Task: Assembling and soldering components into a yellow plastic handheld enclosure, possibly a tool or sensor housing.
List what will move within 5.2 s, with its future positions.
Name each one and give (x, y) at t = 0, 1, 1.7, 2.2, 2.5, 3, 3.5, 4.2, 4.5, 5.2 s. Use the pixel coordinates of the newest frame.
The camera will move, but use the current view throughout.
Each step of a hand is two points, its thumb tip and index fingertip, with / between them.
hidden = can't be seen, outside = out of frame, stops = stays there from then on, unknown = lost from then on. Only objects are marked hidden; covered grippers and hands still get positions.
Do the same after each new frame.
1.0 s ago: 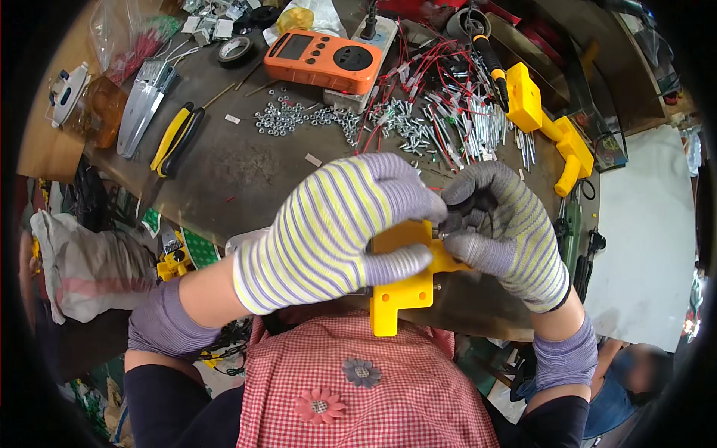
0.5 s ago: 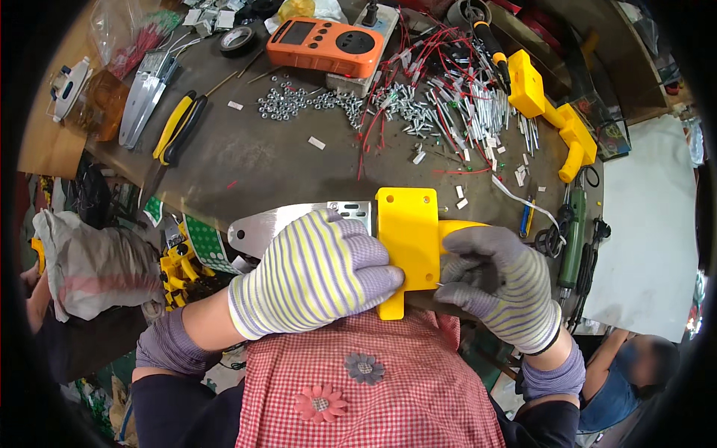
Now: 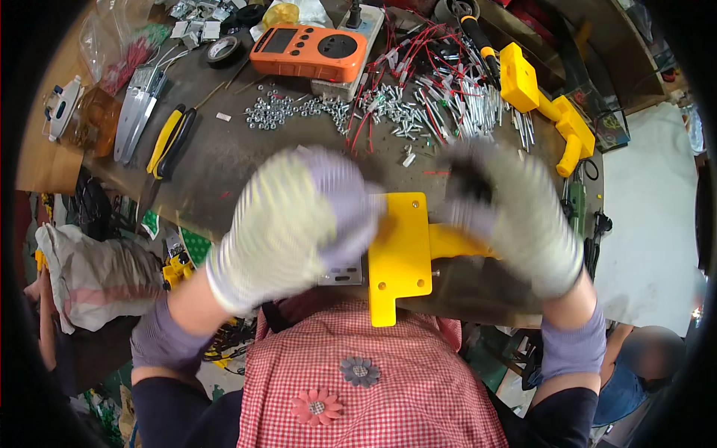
yellow pipe welding tool with metal plate and black cord: (400, 246) (400, 246) (400, 249) (390, 254) (367, 264) (384, 248) (397, 244) (399, 243) (399, 241) (407, 249)
green electric screwdriver: (576, 207) (576, 207) (576, 207) (576, 207) (576, 249) (625, 282) (604, 318) (603, 341) (607, 315) (604, 314)
small silver screw: hidden hidden (477, 225) (461, 247) hidden hidden hidden hidden hidden hidden
left hand: (363, 226)/(378, 204) (406, 161)/(401, 152) (468, 230)/(472, 218) (449, 241)/(466, 219) (424, 264)/(454, 219) (448, 271)/(467, 238) (458, 265)/(462, 240) (460, 264)/(458, 242) (462, 268)/(458, 244) (418, 227)/(401, 183)
right hand: (443, 216)/(443, 161) (514, 167)/(518, 132) (482, 271)/(489, 250) (572, 281)/(589, 270) (567, 270)/(584, 259) (601, 301)/(604, 269) (606, 349)/(603, 233) (590, 370)/(612, 264) (605, 326)/(598, 260) (597, 362)/(592, 221)

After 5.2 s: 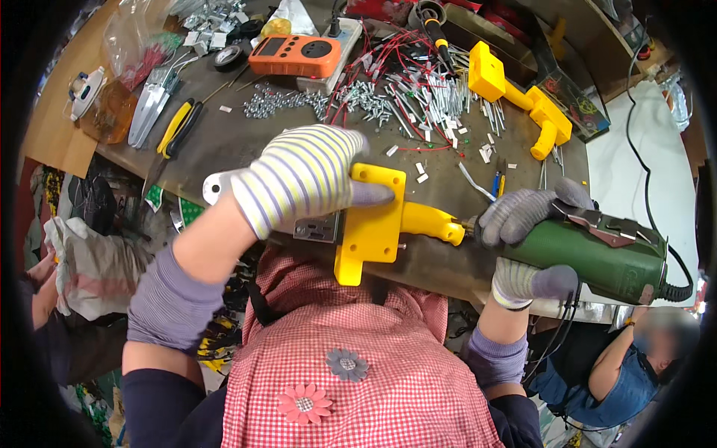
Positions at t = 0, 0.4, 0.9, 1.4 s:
yellow pipe welding tool with metal plate and black cord: (372, 215) (379, 216) (382, 216) (388, 218)
green electric screwdriver: (576, 249) (507, 343) (469, 339) (414, 364)
left hand: (381, 195)/(366, 160) (383, 211)/(362, 172) (389, 213)/(364, 173) (394, 215)/(371, 178)
right hand: (580, 301)/(546, 166) (482, 397)/(501, 291) (447, 352)/(452, 280) (412, 384)/(400, 333)

